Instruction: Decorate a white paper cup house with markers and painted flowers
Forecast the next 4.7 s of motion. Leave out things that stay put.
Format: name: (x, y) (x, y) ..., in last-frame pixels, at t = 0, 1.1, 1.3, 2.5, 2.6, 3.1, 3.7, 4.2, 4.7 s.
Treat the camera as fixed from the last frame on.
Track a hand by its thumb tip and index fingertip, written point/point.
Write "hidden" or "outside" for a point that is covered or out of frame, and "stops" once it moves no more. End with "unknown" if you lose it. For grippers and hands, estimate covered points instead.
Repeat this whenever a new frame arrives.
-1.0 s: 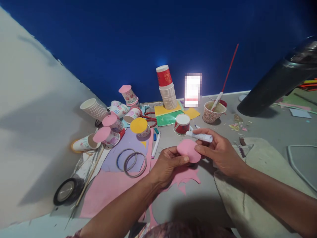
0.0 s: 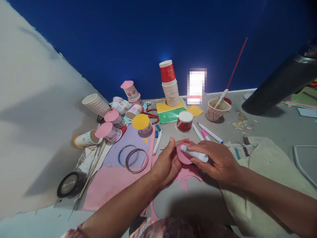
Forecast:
pink foam circle: (185, 153) (186, 152) (187, 152) (191, 158) (192, 158) (192, 157) (184, 148) stops
white glue tube: (195, 154) (196, 153) (196, 153) (197, 152) (198, 151) (200, 141) (200, 145) (196, 150) (197, 153)
left hand: (173, 134)/(188, 141) (179, 138)/(194, 144) (180, 139)/(194, 145) (186, 145)/(196, 151) (189, 148)/(196, 152) (195, 167)/(200, 153) (174, 137)/(187, 139) (172, 136)/(188, 140) (175, 135)/(188, 146)
right hand: (193, 157)/(186, 150) (190, 156)/(184, 148) (190, 156)/(184, 149) (191, 153)/(188, 148) (191, 153)/(188, 148) (198, 138)/(194, 140) (196, 146)/(192, 143) (191, 154)/(190, 146) (192, 153)/(190, 149)

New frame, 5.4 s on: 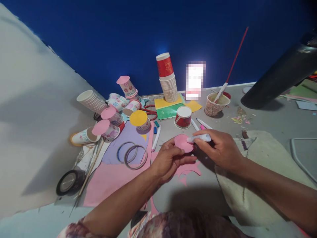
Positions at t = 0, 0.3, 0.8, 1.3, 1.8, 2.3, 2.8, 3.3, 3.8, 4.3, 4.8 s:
white glue tube: (200, 139) (200, 140) (194, 150) (195, 159) (194, 152) (195, 153) (190, 150) (194, 145) (194, 147) (194, 147) (186, 144)
left hand: (188, 154)/(189, 141) (187, 152)/(187, 140) (184, 152)/(182, 135) (183, 152)/(179, 134) (182, 156)/(181, 133) (181, 158)/(178, 131) (187, 161)/(188, 138) (193, 156)/(195, 147) (190, 148)/(195, 154) (190, 153)/(197, 148) (187, 151)/(194, 151)
right hand: (196, 138)/(192, 139) (197, 140)/(193, 141) (189, 151)/(186, 149) (190, 154)/(188, 153) (190, 153)/(187, 150) (188, 153)/(187, 151) (186, 153)/(184, 148) (191, 145)/(186, 142) (190, 148)/(188, 144) (189, 148)/(187, 143) (194, 151)/(183, 149)

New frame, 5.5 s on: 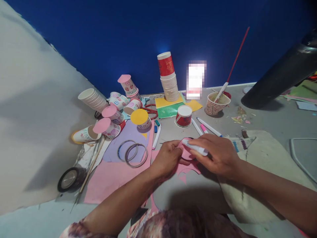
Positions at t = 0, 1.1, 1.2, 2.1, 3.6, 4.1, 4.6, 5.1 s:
pink foam circle: (186, 150) (181, 137) (183, 141) (186, 110) (187, 110) (183, 111) stops
white glue tube: (195, 147) (194, 140) (196, 142) (195, 134) stops
left hand: (187, 151)/(191, 152) (180, 142)/(179, 133) (180, 146)/(182, 136) (181, 106)/(177, 115) (177, 108)/(178, 112) (176, 105)/(174, 115) (180, 109)/(174, 116) (180, 109)/(173, 116)
right hand: (193, 149)/(188, 144) (198, 136)/(192, 129) (199, 138)/(190, 133) (191, 110)/(196, 111) (184, 118)/(185, 104) (186, 116)/(184, 108) (184, 118)/(182, 107) (185, 112)/(183, 107)

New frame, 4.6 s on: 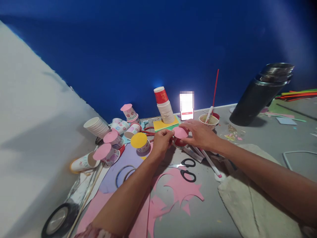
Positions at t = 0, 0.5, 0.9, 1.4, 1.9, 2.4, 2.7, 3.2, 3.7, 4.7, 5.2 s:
left hand: (176, 131)/(172, 138) (177, 131)/(171, 138) (177, 131)/(171, 138) (174, 130)/(176, 126) (173, 128)/(178, 127) (176, 132)/(178, 129) (176, 132)/(177, 128) (176, 132)/(177, 129) (175, 133)/(177, 130) (177, 134)/(178, 127) (177, 133)/(178, 126)
right hand: (182, 139)/(178, 129) (182, 134)/(180, 129) (181, 134)/(180, 128) (181, 134)/(180, 130) (182, 134)/(180, 129) (183, 133)/(179, 129) (182, 133)/(179, 132) (183, 132)/(180, 125) (186, 133)/(184, 132) (184, 133)/(182, 128) (186, 129)/(184, 126)

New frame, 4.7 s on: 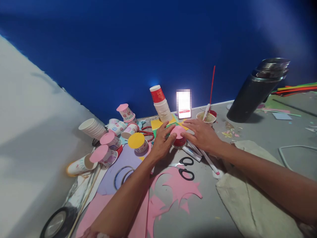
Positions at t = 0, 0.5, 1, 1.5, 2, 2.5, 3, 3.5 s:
pink foam circle: (178, 132) (178, 132) (180, 132) (179, 131) (180, 132) (176, 130) (165, 127) (169, 129)
short red paper cup with white base: (179, 141) (179, 141) (179, 141) (179, 141) (179, 141) (178, 139) (177, 136) (184, 124)
left hand: (175, 133)/(176, 125) (174, 132)/(175, 125) (177, 134)/(179, 126) (175, 135)/(176, 125) (181, 140)/(178, 124) (174, 133)/(176, 126) (162, 128)/(162, 135) (166, 132)/(165, 141)
right hand: (181, 132)/(179, 126) (184, 128)/(181, 125) (185, 128)/(179, 125) (183, 128)/(179, 127) (186, 128)/(183, 126) (187, 137)/(182, 128) (176, 139)/(176, 130) (185, 123)/(184, 119)

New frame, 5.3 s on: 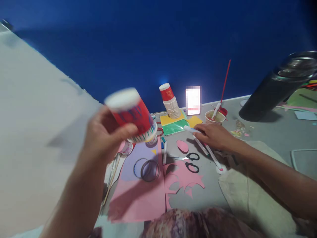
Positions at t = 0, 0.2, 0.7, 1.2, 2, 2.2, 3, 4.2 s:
white glue tube: (193, 131) (191, 127) (195, 144) (196, 142) (201, 150) (201, 147) (196, 141) (203, 143)
short red paper cup with white base: (132, 115) (129, 148) (173, 151) (178, 159) (177, 158) (177, 160) (184, 167) (183, 165)
left hand: (133, 123)/(123, 105) (139, 157)/(130, 133) (180, 162)/(175, 141) (183, 173)/(180, 150) (184, 168)/(180, 150) (181, 169)/(182, 151) (188, 179)/(189, 158) (183, 174)/(188, 157)
right hand: (194, 132)/(195, 134) (193, 128)/(189, 126) (191, 145)/(190, 143) (191, 140)/(191, 144) (196, 150)/(195, 152) (196, 147)/(196, 149) (192, 137)/(194, 141) (198, 142)/(199, 146)

